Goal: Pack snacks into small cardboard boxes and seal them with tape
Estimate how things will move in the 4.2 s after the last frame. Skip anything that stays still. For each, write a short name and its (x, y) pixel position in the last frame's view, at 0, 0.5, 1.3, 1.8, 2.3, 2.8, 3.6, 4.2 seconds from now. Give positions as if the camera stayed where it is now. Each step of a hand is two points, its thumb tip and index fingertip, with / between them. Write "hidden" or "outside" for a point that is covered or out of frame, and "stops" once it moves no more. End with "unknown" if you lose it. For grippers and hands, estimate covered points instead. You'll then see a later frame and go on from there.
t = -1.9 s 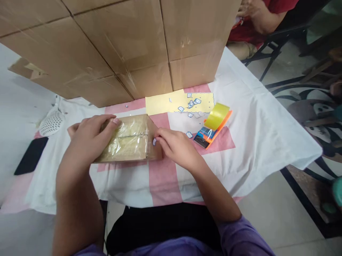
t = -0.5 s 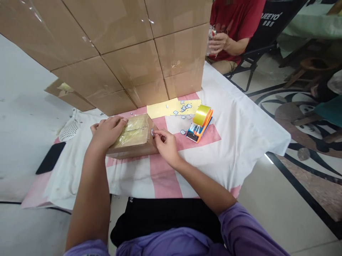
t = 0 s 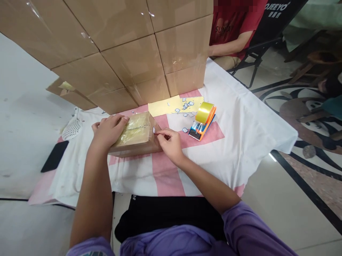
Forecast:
small taped cardboard box: (135, 134) (135, 134) (136, 135) (135, 137) (127, 134) (233, 86) (222, 65) (227, 70)
small white and blue sticker: (154, 130) (155, 130) (154, 130) (229, 73) stops
left hand: (125, 118)/(128, 121) (125, 117)/(128, 121) (126, 117)/(128, 120) (126, 120)/(129, 122) (83, 137)/(87, 129) (149, 152)/(150, 148) (146, 150)/(149, 146) (117, 137)/(119, 133)
right hand: (159, 135)/(153, 136) (159, 134)/(153, 135) (160, 134)/(151, 131) (152, 140)/(151, 123) (150, 155)/(159, 109) (236, 94)/(277, 67) (211, 71)/(234, 52) (143, 105)/(140, 102)

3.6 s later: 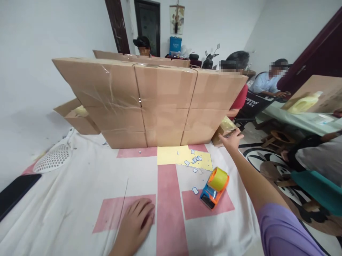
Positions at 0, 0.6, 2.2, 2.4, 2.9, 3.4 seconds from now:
small cardboard box with notched flaps: (79, 117) (79, 117) (131, 212) (138, 206) (145, 194) (157, 191)
left hand: (150, 214)/(154, 207) (121, 191)/(123, 184) unknown
right hand: (218, 136)/(236, 129) (160, 156)/(157, 151) (156, 194)/(152, 171) (161, 223)/(159, 179) (166, 219)/(170, 182) (205, 195)/(198, 175)

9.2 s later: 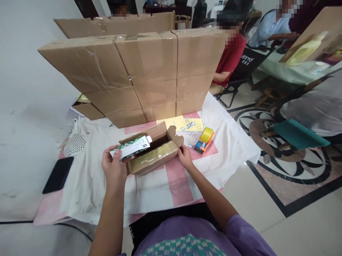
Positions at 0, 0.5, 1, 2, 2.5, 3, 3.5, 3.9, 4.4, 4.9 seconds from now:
small cardboard box with notched flaps: (151, 151) (147, 151) (150, 160) (153, 164) (152, 160) (149, 153) (149, 153) (148, 154) (150, 152) (151, 152)
green and white snack pack: (132, 148) (106, 167) (122, 158) (156, 161) (158, 155) (152, 156) (152, 156) (152, 156) (152, 156) hidden
left hand: (120, 148)/(117, 148) (81, 175)/(88, 173) (102, 164)/(100, 164) (153, 166)/(153, 159) (155, 161)/(157, 152) (114, 180)/(110, 175) (117, 182)/(102, 170) (131, 176)/(115, 159) (130, 168)/(117, 154) (133, 160)/(122, 146)
right hand: (178, 148)/(176, 148) (157, 154)/(160, 152) (169, 173)/(163, 174) (171, 180)/(166, 182) (168, 178)/(164, 179) (179, 162)/(178, 152) (179, 155)/(180, 140) (171, 157)/(169, 142) (167, 153)/(172, 132) (169, 146)/(173, 129)

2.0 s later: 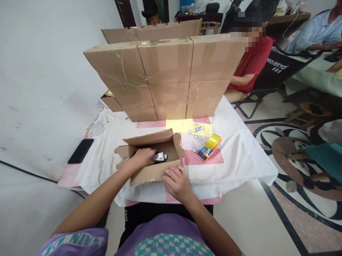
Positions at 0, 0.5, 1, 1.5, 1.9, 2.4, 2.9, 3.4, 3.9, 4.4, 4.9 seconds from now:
small cardboard box with notched flaps: (152, 158) (153, 155) (151, 148) (151, 148) (150, 148) (153, 147) stops
left hand: (154, 162)/(156, 155) (156, 157)/(160, 149) (116, 163)/(114, 159) (119, 166)/(109, 153) (131, 164)/(121, 146) (132, 157)/(124, 142) (136, 151)/(130, 137) (144, 152)/(148, 145) (156, 157)/(154, 145) (155, 156)/(153, 146) (156, 157)/(156, 147)
right hand: (166, 178)/(161, 178) (164, 175)/(160, 175) (177, 161)/(177, 152) (177, 155)/(182, 140) (169, 155)/(170, 140) (167, 151)/(175, 131) (171, 145)/(178, 129) (172, 146)/(178, 133) (172, 146)/(176, 135) (223, 143)/(226, 143) (207, 148)/(207, 146)

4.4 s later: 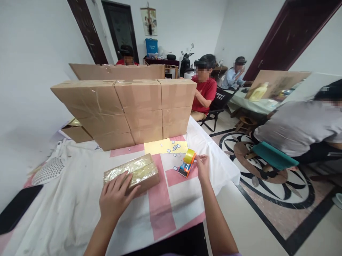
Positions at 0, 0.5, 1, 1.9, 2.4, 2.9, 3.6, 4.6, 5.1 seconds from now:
orange and blue tape dispenser with yellow roll: (187, 163) (186, 166) (173, 191) (172, 200) outside (196, 175) (188, 166) stops
strip of clear tape: hidden hidden hidden (171, 247) (161, 243) (99, 241) (147, 214) (131, 171) (131, 169)
left hand: (136, 185)/(133, 174) (138, 185)/(136, 174) (169, 198)/(172, 200) (168, 233)/(171, 240) (161, 253)/outside (92, 248)/(96, 235) (147, 217)/(145, 196) (128, 181)/(126, 172) (130, 182)/(125, 173)
right hand: (197, 156)/(199, 155) (185, 163)/(185, 161) (179, 184)/(173, 189) (185, 182)/(179, 189) (210, 241)/outside (206, 167)/(198, 172) (140, 207)/(142, 207) (134, 164)/(134, 166) (135, 160)/(135, 162)

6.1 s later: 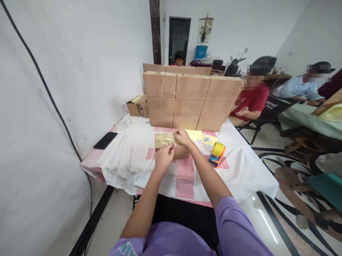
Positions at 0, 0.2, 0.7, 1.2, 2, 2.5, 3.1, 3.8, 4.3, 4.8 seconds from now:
right hand: (174, 133)/(174, 136) (172, 136)/(174, 137) (172, 135)/(179, 133) (199, 134)/(200, 136) (209, 142)/(211, 142) (210, 141)/(211, 141) (207, 140)/(208, 140) (212, 138)/(211, 138) (211, 134)/(212, 134) (209, 132)/(208, 132)

